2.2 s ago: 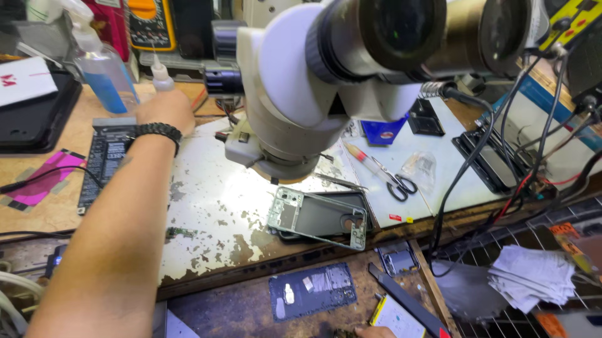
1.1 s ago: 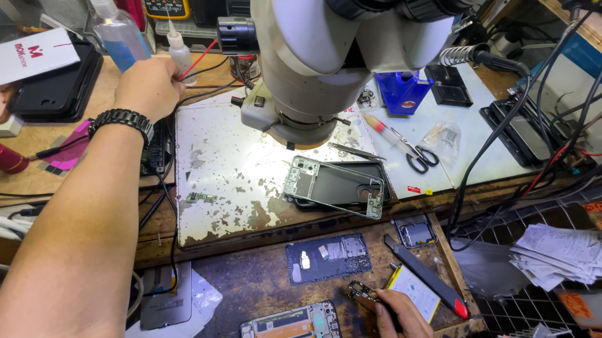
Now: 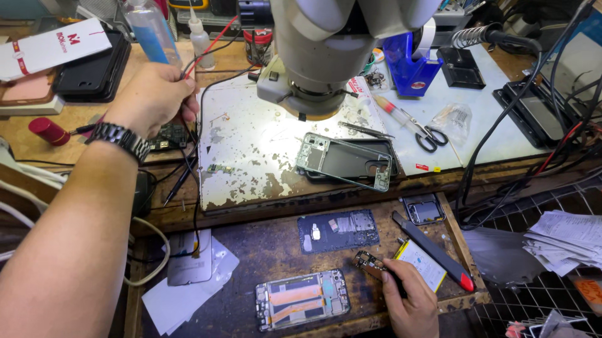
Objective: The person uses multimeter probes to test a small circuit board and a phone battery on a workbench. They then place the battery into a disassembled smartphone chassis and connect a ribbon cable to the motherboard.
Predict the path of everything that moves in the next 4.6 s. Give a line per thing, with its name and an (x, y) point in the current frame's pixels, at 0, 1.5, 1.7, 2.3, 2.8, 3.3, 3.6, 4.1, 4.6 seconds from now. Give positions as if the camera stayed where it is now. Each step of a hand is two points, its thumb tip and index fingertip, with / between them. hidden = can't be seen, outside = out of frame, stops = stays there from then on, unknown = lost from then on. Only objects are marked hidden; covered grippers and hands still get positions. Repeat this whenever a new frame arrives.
red multimeter probe: (183, 115) (174, 89) (199, 145) (241, 184) (235, 173) (237, 189) (237, 194) (239, 195) (251, 192)
black multimeter probe: (179, 184) (170, 151) (196, 199) (239, 228) (270, 211) (256, 207) (257, 202) (266, 190) (274, 190)
small circuit board with copper foil: (371, 264) (365, 266) (347, 265) (273, 248) stops
left hand: (195, 84)/(199, 95) (184, 34)/(191, 43) (199, 104)/(210, 88) (245, 165)/(248, 149) (235, 170)/(229, 144) (234, 177)/(229, 157) (243, 196)/(233, 173) (245, 194)/(234, 173) (254, 197)/(244, 175)
right hand: (385, 273)/(389, 260) (381, 276)/(382, 262) (361, 275)/(356, 259) (285, 233)/(280, 215) (266, 211)/(264, 203) (248, 203)/(243, 202) (252, 198)/(251, 205) (264, 193)/(260, 195) (270, 193)/(264, 198)

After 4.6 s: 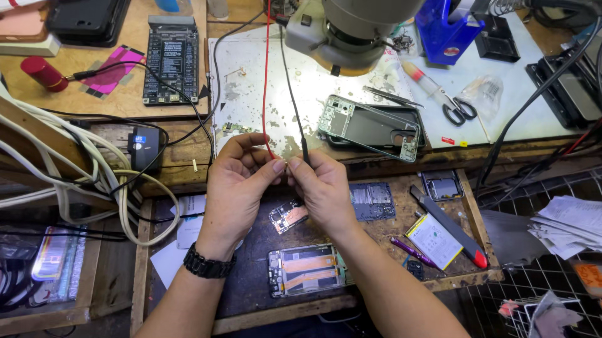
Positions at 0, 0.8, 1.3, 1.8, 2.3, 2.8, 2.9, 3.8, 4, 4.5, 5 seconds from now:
red multimeter probe: (275, 159) (262, 165) (244, 158) (243, 156) (239, 153) (255, 152) (252, 154) (247, 150) stops
black multimeter probe: (306, 156) (312, 175) (300, 179) (300, 179) (298, 156) (296, 136) (297, 134) (316, 139) (313, 142) (324, 147) (332, 144)
small circuit board with copper foil: (289, 216) (289, 216) (283, 223) (286, 224) (275, 159) (280, 156) (278, 157) (274, 160) stops
left hand: (278, 164)/(268, 140) (266, 170)/(257, 141) (250, 162)/(233, 132) (248, 161)/(233, 133) (242, 158)/(224, 132) (254, 157)/(239, 133) (254, 157)/(239, 131) (250, 154)/(233, 127) stops
right hand: (294, 162)/(287, 167) (318, 186)/(321, 173) (297, 231)/(286, 212) (290, 236)/(290, 220) (279, 179)/(277, 155) (299, 156)/(300, 147) (299, 156)/(300, 147) (328, 144)/(311, 130) (328, 151)/(304, 136) (325, 150)/(321, 145) (326, 151)/(324, 144)

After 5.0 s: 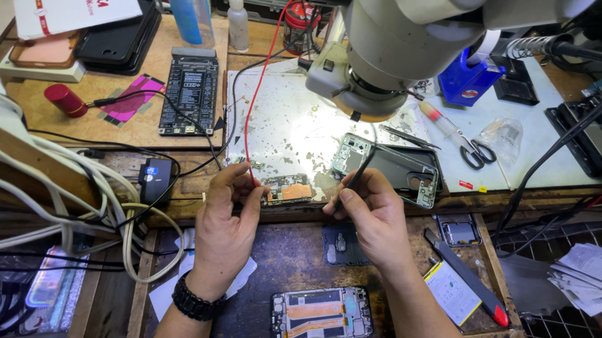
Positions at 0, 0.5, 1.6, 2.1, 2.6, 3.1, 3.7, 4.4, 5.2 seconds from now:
red multimeter probe: (258, 184) (252, 186) (248, 189) (247, 192) (248, 194) (246, 188) (241, 191) (245, 189) (250, 189)
black multimeter probe: (352, 184) (357, 170) (321, 194) (321, 194) (321, 194) (321, 194) hidden hidden hidden
left hand: (261, 192)/(246, 164) (256, 194)/(241, 170) (253, 196)/(241, 169) (250, 199)/(239, 173) (251, 200)/(244, 177) (249, 199)/(239, 174) (246, 197)/(232, 174) (250, 196)/(237, 173) (253, 197)/(240, 173)
right hand: (344, 190)/(343, 183) (363, 189)/(362, 173) (440, 300)/(456, 270) (444, 303)/(460, 277) (446, 302)/(453, 283) (236, 56)/(236, 33) outside outside outside

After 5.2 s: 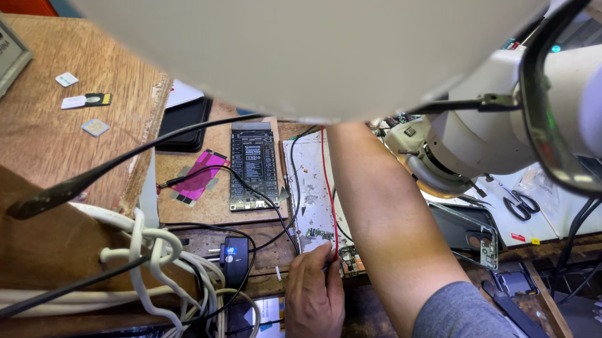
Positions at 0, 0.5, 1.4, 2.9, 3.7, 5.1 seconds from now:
right hand: (312, 55)/(312, 58) (308, 58)/(308, 61) (301, 60)/(300, 65) (315, 34)/(331, 34) (306, 22)/(315, 26) (316, 19)/(320, 24)

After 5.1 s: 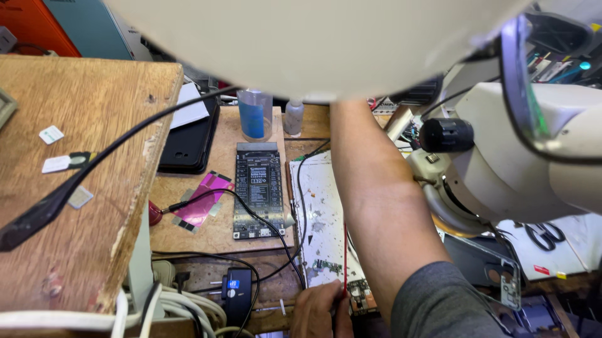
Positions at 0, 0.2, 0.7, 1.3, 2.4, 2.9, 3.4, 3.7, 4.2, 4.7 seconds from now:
red multimeter probe: (344, 292) (349, 296) (347, 292) (352, 300) (374, 331) (366, 323) (335, 310) (323, 310) (359, 322) (370, 327)
gray analog multimeter: hidden hidden hidden (384, 38) (283, 196) stops
left hand: (345, 297)/(336, 284) (349, 300)/(339, 285) (346, 296)/(337, 281) (353, 306)/(343, 285) outside/(371, 327) (362, 334)/(359, 318) (340, 318)/(331, 297) (323, 319)/(310, 296) (360, 334)/(353, 296) (373, 334)/(364, 304)
right hand: (329, 38)/(332, 43) (328, 39)/(331, 44) (334, 30)/(336, 35) (335, 58)/(342, 49) (317, 186)/(325, 179) (366, 230)/(361, 207) (427, 331)/(433, 313) (431, 331)/(433, 317) (455, 320)/(447, 300) (442, 325)/(433, 309)

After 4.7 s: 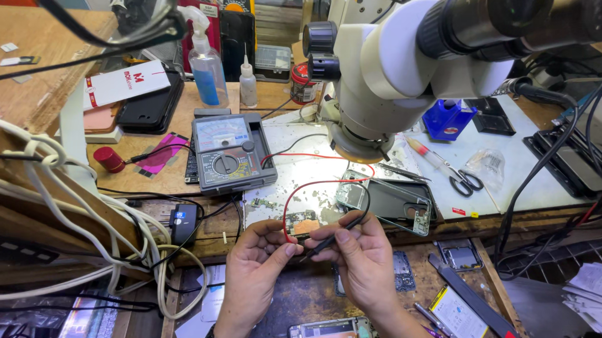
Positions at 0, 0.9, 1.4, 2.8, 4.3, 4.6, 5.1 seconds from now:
red multimeter probe: (291, 242) (300, 245) (299, 244) (286, 241) (319, 247) (330, 255) (332, 258)
black multimeter probe: (329, 240) (332, 238) (337, 238) (391, 255) (356, 261) (347, 256) (348, 266)
left hand: (293, 247)/(286, 225) (301, 252)/(294, 227) (302, 252)/(297, 228) (290, 247)/(276, 235) (321, 258)/(308, 239) (331, 261)/(319, 235) (335, 266)/(337, 259)
right hand: (345, 231)/(341, 222) (345, 231)/(344, 220) (342, 227)/(338, 217) (380, 259)/(378, 249) (353, 275)/(350, 256) (355, 268)/(351, 256) (351, 272)/(345, 269)

